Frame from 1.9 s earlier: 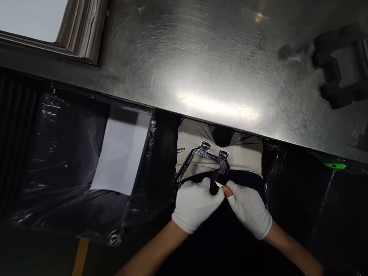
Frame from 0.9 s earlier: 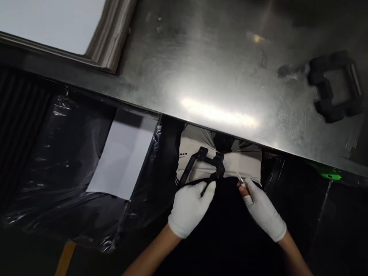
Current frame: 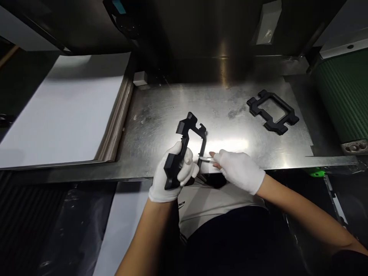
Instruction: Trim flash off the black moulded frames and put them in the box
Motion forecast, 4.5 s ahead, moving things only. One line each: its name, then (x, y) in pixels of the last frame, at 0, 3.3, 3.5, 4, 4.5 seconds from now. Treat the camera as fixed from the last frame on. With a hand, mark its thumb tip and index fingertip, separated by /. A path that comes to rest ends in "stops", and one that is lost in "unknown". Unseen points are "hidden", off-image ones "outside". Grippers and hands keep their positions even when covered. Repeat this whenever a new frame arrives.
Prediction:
black moulded plastic frame: (187, 150) (134, 190) stops
black moulded plastic frame: (273, 112) (160, 214) (199, 194) (212, 196) (214, 198)
slim metal trimming knife: (209, 159) (226, 130) (221, 134) (208, 212) (211, 212)
left hand: (125, 148)/(132, 169) (106, 232)/(113, 234) (154, 232)/(154, 223) (168, 236)/(167, 236) (171, 232)/(167, 239)
right hand: (160, 168)/(158, 162) (171, 141)/(171, 140) (177, 158)/(179, 162) (164, 231)/(169, 240) (167, 229)/(173, 244)

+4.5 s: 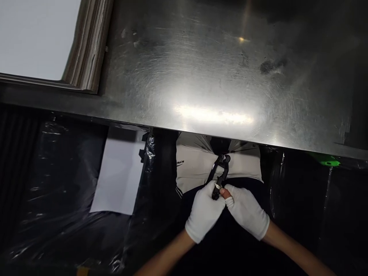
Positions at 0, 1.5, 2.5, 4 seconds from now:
black moulded plastic frame: (219, 176) (205, 180) (205, 156) (240, 135)
slim metal trimming knife: (220, 188) (224, 197) (302, 159) (334, 127)
left hand: (168, 197)/(164, 201) (166, 203)/(156, 206) (127, 154)/(140, 196) (149, 85)/(133, 136)
right hand: (165, 194)/(168, 206) (171, 205)/(176, 215) (231, 157)/(228, 171) (209, 109)/(180, 100)

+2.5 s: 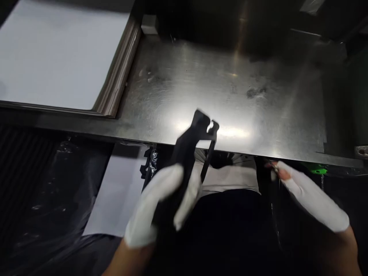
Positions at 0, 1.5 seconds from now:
black moulded plastic frame: (189, 165) (218, 147)
slim metal trimming knife: (270, 165) (285, 138)
left hand: (129, 164)/(139, 199) (144, 117)/(134, 151)
right hand: (216, 166)/(217, 179) (191, 129)/(170, 122)

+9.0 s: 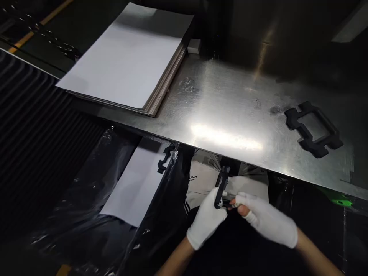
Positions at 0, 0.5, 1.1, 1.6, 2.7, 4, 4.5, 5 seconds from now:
black moulded plastic frame: (222, 186) (223, 196) (220, 195) (222, 194) (210, 187) (209, 191) (207, 195) (217, 147)
slim metal trimming knife: (230, 201) (226, 211) (226, 206) (238, 190) (230, 197) (230, 209) (232, 203) (302, 176)
left hand: (168, 217)/(171, 203) (171, 214)/(173, 210) (171, 210)/(171, 211) (166, 210)/(171, 211) (169, 212)/(165, 209) (170, 214)/(161, 217) (171, 208)/(160, 213) (152, 142)/(159, 183)
right hand: (182, 213)/(182, 223) (170, 207)/(165, 214) (170, 206)/(170, 215) (178, 194)/(178, 187) (181, 211)/(186, 223) (176, 216)/(182, 229) (181, 211)/(184, 224) (229, 180)/(224, 189)

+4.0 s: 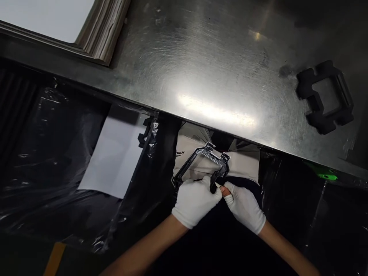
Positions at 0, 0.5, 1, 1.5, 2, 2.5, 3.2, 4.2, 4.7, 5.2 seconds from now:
black moulded plastic frame: (201, 169) (199, 172) (246, 108) (270, 114) (267, 117) (240, 135) (242, 129) (135, 105) (108, 127) (127, 128)
black moulded plastic frame: (325, 97) (325, 97) (325, 97) (325, 97) (325, 97) (325, 97) (325, 97) (325, 97) (325, 97) outside
slim metal trimming knife: (221, 186) (225, 181) (317, 157) (271, 139) (304, 128) (319, 104) stops
left hand: (159, 190)/(149, 192) (160, 184)/(148, 189) (128, 91)/(143, 165) (191, 81)/(188, 121) (195, 78)/(183, 121) (121, 101)/(125, 148) unknown
right hand: (165, 192)/(170, 203) (171, 189)/(173, 199) (230, 159)/(221, 168) (187, 131)/(184, 125) (216, 120)/(210, 123) (213, 116)/(160, 122) (103, 131)/(118, 136) (179, 137)/(181, 142) (258, 143)/(254, 138) (246, 110)/(255, 109)

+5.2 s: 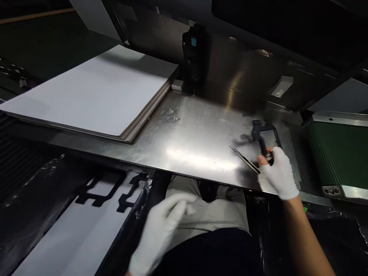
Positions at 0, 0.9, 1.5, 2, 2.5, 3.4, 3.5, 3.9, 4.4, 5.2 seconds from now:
black moulded plastic frame: (267, 143) (193, 207) (192, 209) (193, 212) (189, 213) (182, 215) (181, 215) (182, 215) (190, 209) (190, 212)
slim metal trimming knife: (245, 159) (224, 205) (198, 227) (201, 232) (204, 224) (205, 241) (205, 241) (204, 234) (202, 232) (202, 230)
left hand: (132, 204)/(136, 206) (152, 256)/(145, 249) (151, 244)/(149, 259) (156, 244)/(151, 260) unknown
right hand: (199, 161)/(206, 159) (185, 216)/(186, 231) (150, 244)/(150, 258) (152, 247)/(153, 262) (162, 238)/(168, 259) (156, 259)/(162, 273) (156, 259)/(162, 274) (157, 252)/(163, 272) (156, 250)/(158, 266) (156, 247)/(161, 266)

